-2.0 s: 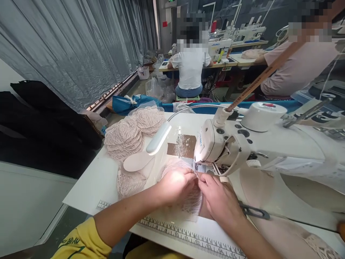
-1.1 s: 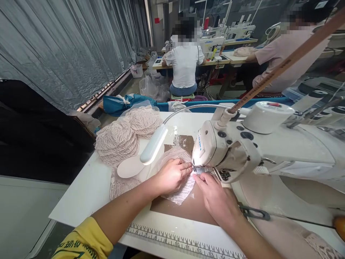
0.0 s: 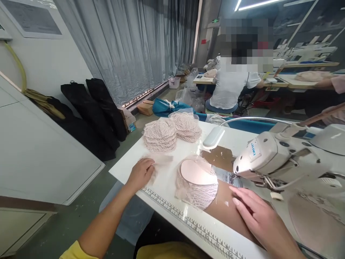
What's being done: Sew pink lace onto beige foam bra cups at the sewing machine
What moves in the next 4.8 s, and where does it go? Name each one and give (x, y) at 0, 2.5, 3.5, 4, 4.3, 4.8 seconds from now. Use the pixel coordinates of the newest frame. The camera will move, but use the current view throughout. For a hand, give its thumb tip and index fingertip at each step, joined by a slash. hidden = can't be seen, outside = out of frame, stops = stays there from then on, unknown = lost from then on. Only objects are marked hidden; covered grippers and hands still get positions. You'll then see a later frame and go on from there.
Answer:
foam bra cup with pink lace: (197, 181) (215, 225) (213, 229) (214, 249) (218, 252) (221, 249)
left hand: (154, 166)/(157, 166) (205, 211)/(209, 214) (197, 202)/(208, 211) (213, 255)/(214, 211) outside/(212, 239) (230, 231)/(225, 229)
right hand: (237, 200)/(229, 190) (258, 241)/(259, 240) (247, 235)/(234, 239) (225, 241)/(221, 241) (230, 231)/(230, 242) (232, 225)/(235, 240)

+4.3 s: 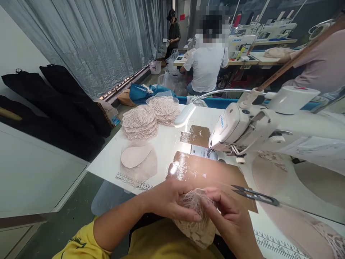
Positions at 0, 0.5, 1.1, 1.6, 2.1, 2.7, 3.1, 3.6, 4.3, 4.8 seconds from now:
foam bra cup with pink lace: (195, 217) (198, 214) (181, 168) (189, 155) (189, 155) (191, 153) (190, 152) (191, 181) (195, 182) (191, 170)
left hand: (200, 224)/(188, 208) (201, 198)/(199, 198) (171, 144)/(166, 150) (204, 172)/(204, 173) (206, 163)/(208, 163) (207, 158)/(209, 158) (199, 156)/(206, 151) (189, 168)/(201, 170) (205, 172)/(211, 161) (196, 165)/(208, 159)
right hand: (202, 198)/(203, 207) (205, 193)/(208, 204) (233, 177)/(229, 186) (219, 168)/(206, 165) (222, 174)/(206, 162) (221, 171)/(207, 160) (222, 170)/(208, 161) (219, 170)/(207, 167) (219, 169)/(209, 163) (218, 167)/(209, 163)

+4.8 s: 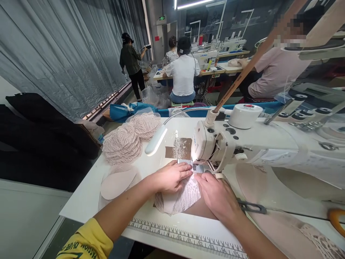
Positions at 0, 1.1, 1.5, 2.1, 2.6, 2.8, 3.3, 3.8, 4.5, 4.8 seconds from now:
foam bra cup with pink lace: (179, 190) (172, 181) (172, 181) (171, 180) (171, 181) (172, 177) (173, 164) (175, 160) (176, 167) (178, 188)
left hand: (183, 183)/(194, 174) (188, 197)/(192, 198) (186, 198)/(194, 198) (188, 198)/(196, 192) (187, 196)/(194, 187) (186, 190)/(194, 181) (186, 176)/(194, 171) (186, 172)/(193, 170) (183, 170)/(181, 166) (186, 177)/(182, 178)
right hand: (204, 181)/(195, 177) (210, 211)/(196, 201) (210, 208)/(195, 200) (214, 206)/(197, 196) (211, 203)/(196, 195) (211, 199)/(197, 192) (208, 187)/(194, 176) (208, 182)/(194, 172) (204, 179)/(195, 173) (207, 180)/(197, 174)

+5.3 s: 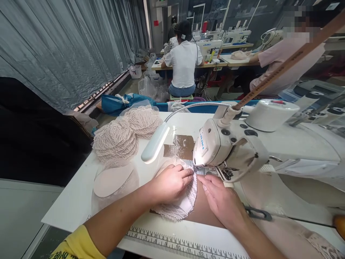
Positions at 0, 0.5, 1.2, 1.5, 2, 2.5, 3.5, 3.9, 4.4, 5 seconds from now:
foam bra cup with pink lace: (177, 191) (177, 189) (178, 175) (178, 173) (177, 169) (176, 166) (176, 166) (177, 165) (176, 163) (175, 161)
left hand: (187, 187)/(194, 178) (190, 186)/(196, 175) (189, 183)/(195, 174) (190, 183)/(197, 176) (189, 177)/(194, 172) (192, 189)/(195, 181) (192, 186)/(195, 175) (191, 184)/(188, 184) (193, 182)/(195, 179) (191, 181)/(194, 177)

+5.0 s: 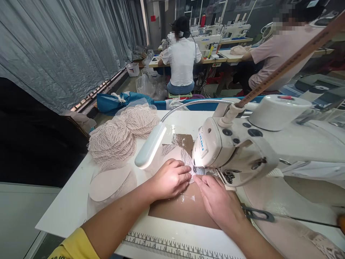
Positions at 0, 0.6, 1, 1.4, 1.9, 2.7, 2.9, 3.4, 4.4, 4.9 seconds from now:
foam bra cup with pink lace: (174, 161) (171, 156) (164, 155) (163, 152) stops
foam bra cup with pink lace: (111, 186) (111, 186) (111, 186) (111, 186) (112, 210) (181, 205) (186, 216) (186, 210) (180, 199) (178, 194)
left hand: (190, 182)/(193, 178) (185, 169)/(188, 163) (177, 160)/(179, 154) (156, 175)/(155, 160) (104, 203)/(105, 200) (177, 173)/(176, 175) (185, 184)/(183, 185) (186, 180)/(185, 184) (191, 188)/(195, 171) (192, 189)/(191, 185)
right hand: (208, 186)/(194, 176) (204, 187)/(194, 180) (203, 186)/(194, 180) (203, 187)/(194, 180) (203, 190)/(194, 183) (196, 207)/(205, 218) (202, 213)/(222, 230) (204, 191)/(196, 189) (201, 185)/(196, 175) (208, 187)/(197, 179)

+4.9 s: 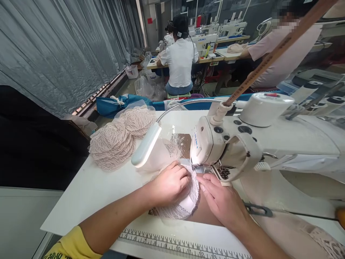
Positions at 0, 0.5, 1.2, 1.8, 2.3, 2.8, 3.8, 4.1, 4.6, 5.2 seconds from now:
foam bra cup with pink lace: (177, 193) (175, 187) (173, 185) (173, 181) (175, 178) (175, 175) (174, 173) (174, 172) (175, 171) (175, 166)
left hand: (191, 187)/(190, 183) (184, 177)/(188, 175) (184, 186)/(195, 179) (186, 181)/(195, 174) (187, 177)/(195, 172) (185, 174)/(191, 169) (184, 180)/(179, 182) (186, 191)/(191, 178) (185, 192)/(193, 177) (184, 189)/(190, 182)
right hand: (206, 184)/(195, 177) (203, 184)/(192, 175) (204, 183)/(193, 175) (204, 180)/(193, 172) (205, 181)/(194, 173) (203, 181)/(193, 172) (205, 182)/(195, 176) (209, 187)/(192, 178) (210, 186)/(194, 176) (207, 192)/(190, 185)

